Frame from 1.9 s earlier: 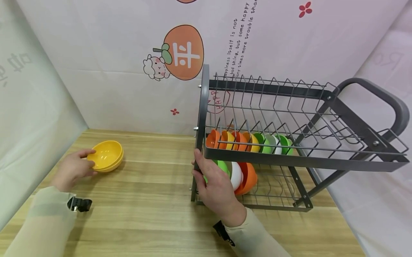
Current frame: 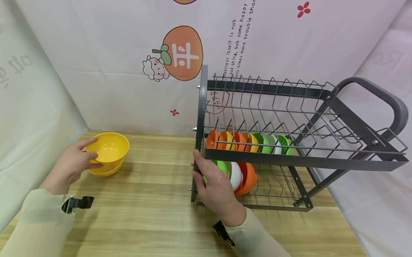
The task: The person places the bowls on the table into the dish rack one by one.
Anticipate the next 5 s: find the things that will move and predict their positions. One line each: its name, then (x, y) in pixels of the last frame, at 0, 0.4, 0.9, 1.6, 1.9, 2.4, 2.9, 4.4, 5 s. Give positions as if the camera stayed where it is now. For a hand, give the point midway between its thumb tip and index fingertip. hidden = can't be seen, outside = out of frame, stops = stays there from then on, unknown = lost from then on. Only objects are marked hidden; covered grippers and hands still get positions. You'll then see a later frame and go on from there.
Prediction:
yellow plastic bowl: (109, 148) (125, 153) (147, 171) (168, 192) (178, 200) (189, 202) (247, 191) (262, 179) (259, 179)
left hand: (102, 146) (120, 150) (143, 166) (163, 184) (172, 191) (178, 183) (196, 175) (203, 170) (203, 170)
right hand: (197, 163) (197, 163) (197, 163) (199, 186) (193, 196) (203, 196) (258, 187) (259, 176) (254, 177)

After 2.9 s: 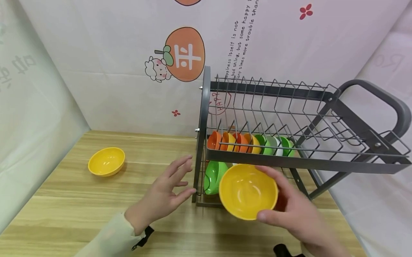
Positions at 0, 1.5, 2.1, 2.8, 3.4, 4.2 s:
yellow plastic bowl: (248, 192) (263, 180) stops
left hand: (198, 176) (204, 171) stops
right hand: (259, 188) (260, 178) (255, 178) (255, 178) (255, 177) (253, 166)

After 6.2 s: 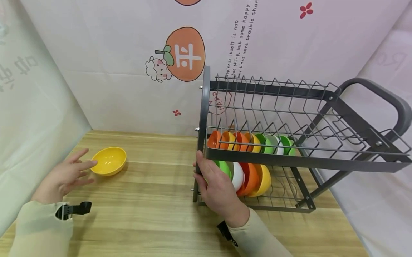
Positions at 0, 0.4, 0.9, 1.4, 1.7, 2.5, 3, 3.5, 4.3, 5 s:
yellow plastic bowl: (109, 161) (109, 161) (113, 161) (118, 162) (124, 164) (148, 177) (160, 188) (176, 201) (235, 204) (301, 175)
right hand: (199, 165) (199, 165) (199, 165) (199, 165) (199, 165) (199, 166) (193, 188) (190, 198) (251, 197) (302, 181)

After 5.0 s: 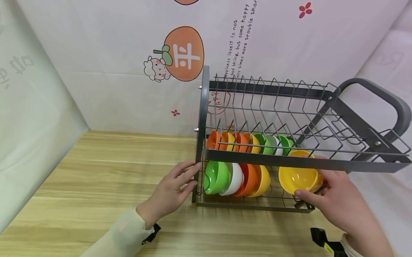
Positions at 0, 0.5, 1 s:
yellow plastic bowl: (301, 175) (282, 182) (275, 182)
right hand: (302, 181) (281, 181) (271, 180)

